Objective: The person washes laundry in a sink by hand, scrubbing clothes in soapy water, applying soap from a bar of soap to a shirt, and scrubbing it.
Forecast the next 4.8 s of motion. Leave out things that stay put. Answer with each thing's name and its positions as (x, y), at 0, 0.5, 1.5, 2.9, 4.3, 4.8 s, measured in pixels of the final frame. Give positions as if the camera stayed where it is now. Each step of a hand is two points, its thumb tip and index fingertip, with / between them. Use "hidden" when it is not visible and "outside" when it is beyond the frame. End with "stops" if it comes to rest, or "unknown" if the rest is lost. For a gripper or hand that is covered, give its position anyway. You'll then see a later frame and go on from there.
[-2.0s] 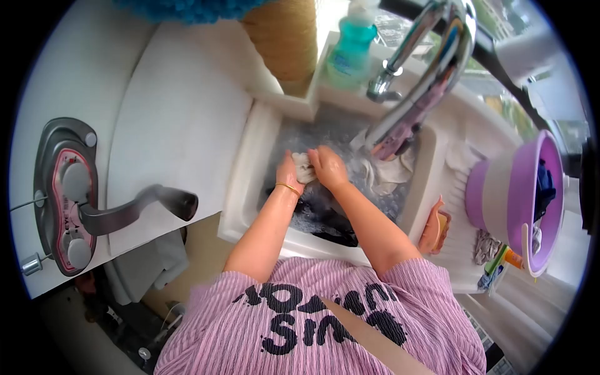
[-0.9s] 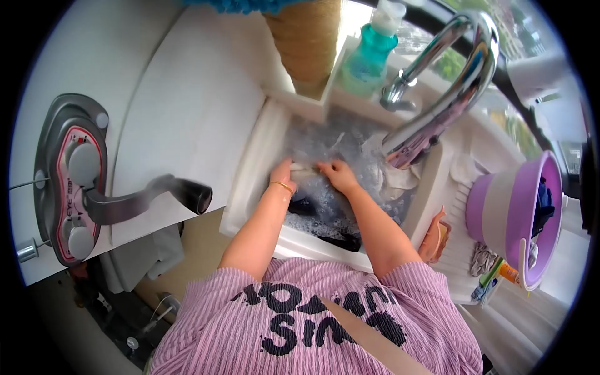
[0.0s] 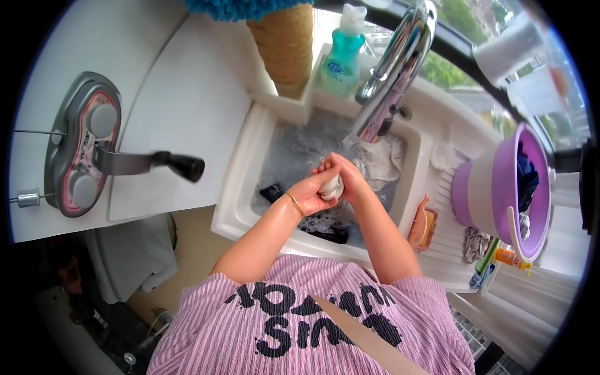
small white cloth: (330, 187) hidden hidden (530, 222) stops
black garment: (309, 217) (309, 217) (309, 217) (304, 180) (292, 173) (292, 173)
white T-shirt with burger print: (381, 162) (381, 162) (381, 162) (381, 162) (354, 168) (355, 174)
grey garment with black trim: (350, 202) (350, 202) (350, 202) (357, 217) (368, 221) (368, 221)
left hand: (334, 167)/(338, 169) (344, 186)/(339, 178) (290, 186)/(285, 179) (275, 167)/(275, 161) (345, 155)/(342, 135) (327, 166)/(323, 165)
right hand: (333, 154)/(325, 163) (324, 154)/(319, 157) (549, 185)/(558, 184) (364, 224)/(363, 216) (362, 177)/(371, 162) (378, 185)/(381, 184)

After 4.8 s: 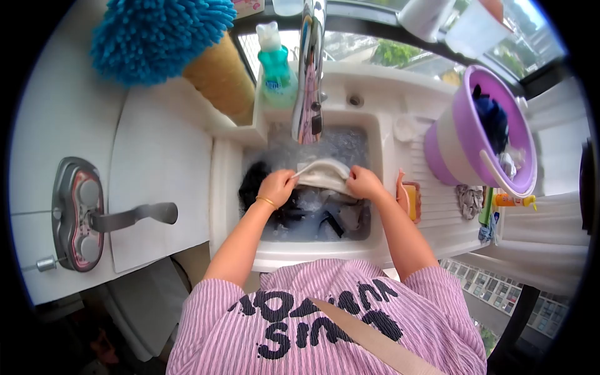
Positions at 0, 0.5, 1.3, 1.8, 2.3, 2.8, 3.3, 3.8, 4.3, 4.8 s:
white T-shirt with burger print: (322, 176) (316, 171) (307, 183) (313, 169) (325, 166) (322, 178) (322, 186) (313, 189) (324, 182) (313, 192)
yellow bar of soap: (412, 201) (412, 201) (412, 201) (412, 201) (412, 201) (412, 201) (409, 192) (378, 170) (290, 195) (272, 231)
left hand: (296, 178)/(293, 177) (268, 168)/(264, 172) (328, 196)/(314, 193) (248, 168)/(257, 155) (234, 156)/(243, 155) (282, 163)/(283, 165) (284, 168)/(280, 169) (268, 171)/(281, 179) (262, 185)/(296, 190) (290, 178)/(301, 170)
right hand: (352, 179)/(354, 177) (376, 148)/(373, 142) (328, 174)/(323, 164) (383, 151)/(369, 141) (422, 125)/(409, 121) (416, 168)/(418, 165) (406, 199)/(413, 181) (370, 177)/(373, 157) (288, 202)/(285, 184) (271, 233)/(262, 219)

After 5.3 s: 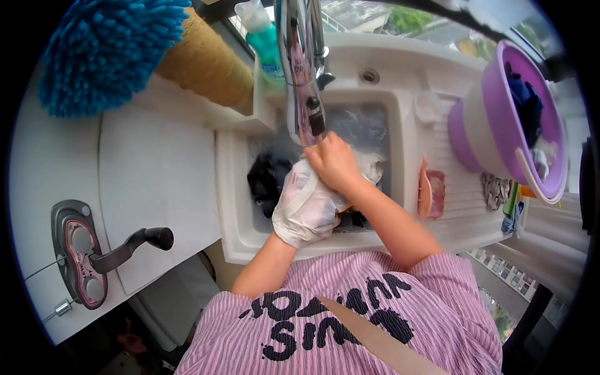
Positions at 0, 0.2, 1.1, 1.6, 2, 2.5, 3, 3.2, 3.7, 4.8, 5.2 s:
white T-shirt with burger print: (317, 197) (322, 196) (323, 192) (331, 188) (338, 188) (340, 186) (341, 187) (339, 194) (336, 189) (344, 187) (335, 185)
yellow bar of soap: (316, 147) (367, 161) (434, 194) stops
left hand: (334, 185)/(333, 161) (344, 202)/(343, 166) (333, 179)/(344, 161) (289, 159)/(307, 162) (309, 162)/(317, 163) (305, 162)/(311, 174) (302, 168)/(315, 172) (305, 163)/(318, 169) (315, 166)/(327, 171) (308, 165)/(317, 175) (311, 166)/(317, 171)
right hand: (308, 155)/(313, 141) (357, 143)/(356, 137) (383, 161)/(387, 147) (312, 176)/(316, 171) (304, 178)/(314, 182) (290, 208)/(302, 205) (296, 189)/(307, 192) (308, 166)/(313, 173) (344, 130)/(342, 140) (300, 185)/(311, 189) (296, 192)/(306, 194)

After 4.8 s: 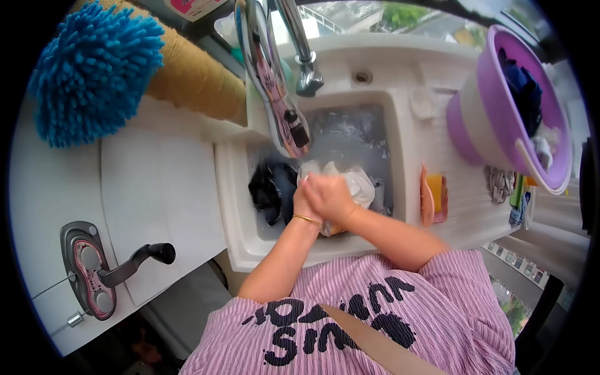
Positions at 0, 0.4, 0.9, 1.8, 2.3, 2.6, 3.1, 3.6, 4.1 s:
white T-shirt with burger print: (343, 191) (333, 189) (342, 189) (334, 188) (333, 185) (329, 190) (337, 192) (338, 186) (337, 197)
left hand: (307, 171)/(316, 180) (308, 172)/(314, 177) (310, 165)/(319, 169) (297, 152)/(313, 155) (293, 136)/(300, 134) (293, 135)/(303, 134) (303, 141)/(302, 136) (290, 138)/(299, 135) (305, 149)/(322, 153)
right hand: (297, 192)/(309, 195) (293, 200)/(304, 201) (298, 192)/(307, 197) (338, 131)/(335, 144) (338, 150)/(344, 150) (315, 151)/(315, 139) (326, 140)/(333, 138) (310, 154)/(313, 144) (314, 151)/(326, 153)

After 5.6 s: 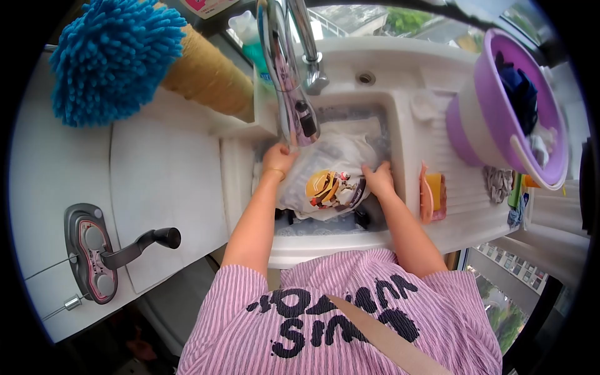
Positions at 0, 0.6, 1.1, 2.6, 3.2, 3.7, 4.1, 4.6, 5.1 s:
white T-shirt with burger print: (325, 176) (317, 177) (319, 166) (322, 165) (332, 168) (321, 189) (324, 191) (324, 189) (324, 183)
yellow bar of soap: (435, 191) (435, 191) (435, 191) (410, 166) (291, 213) (320, 158) (327, 159) (348, 150) (447, 180)
left hand: (296, 153)/(286, 154) (277, 165)/(275, 171) (260, 157)/(269, 154) (264, 168)/(291, 157) (299, 167)/(314, 154) (347, 183)/(345, 161) (333, 179)/(338, 161) (344, 194)/(333, 162) (293, 161)/(329, 148)
right hand: (364, 166)/(384, 163) (364, 171)/(373, 169) (385, 124)/(386, 122) (397, 171)/(409, 156) (291, 221)/(286, 200) (307, 167)/(311, 155) (316, 167)/(319, 151) (339, 153)/(341, 141) (443, 175)/(447, 166)

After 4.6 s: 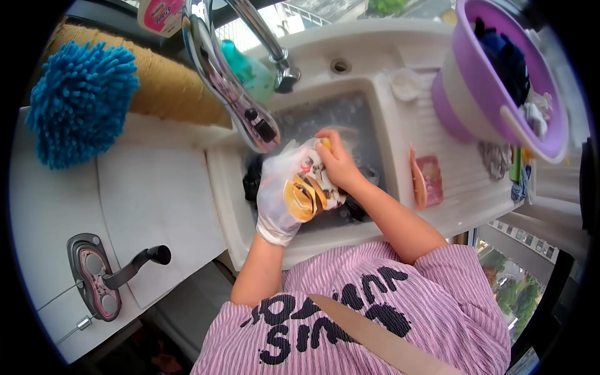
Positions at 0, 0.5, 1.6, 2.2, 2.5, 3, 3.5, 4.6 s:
white T-shirt with burger print: (299, 189) (296, 184) (285, 187) (299, 176) (295, 175) (285, 180) (290, 185) (300, 184)
yellow bar of soap: (324, 144) (435, 163) (424, 177) stops
left hand: (320, 192)/(307, 160) (261, 167)/(298, 147) (284, 163)/(299, 149) (293, 166)/(304, 163) (284, 158)/(296, 152) (251, 158)/(272, 149) (297, 170)/(307, 163) (287, 169)/(299, 162)
right hand: (318, 148)/(319, 136) (432, 157)/(436, 147) (286, 175)/(300, 175) (279, 189)/(289, 191) (277, 194)/(287, 193) (327, 148)/(320, 146) (283, 181)/(294, 181) (295, 161)/(308, 168)

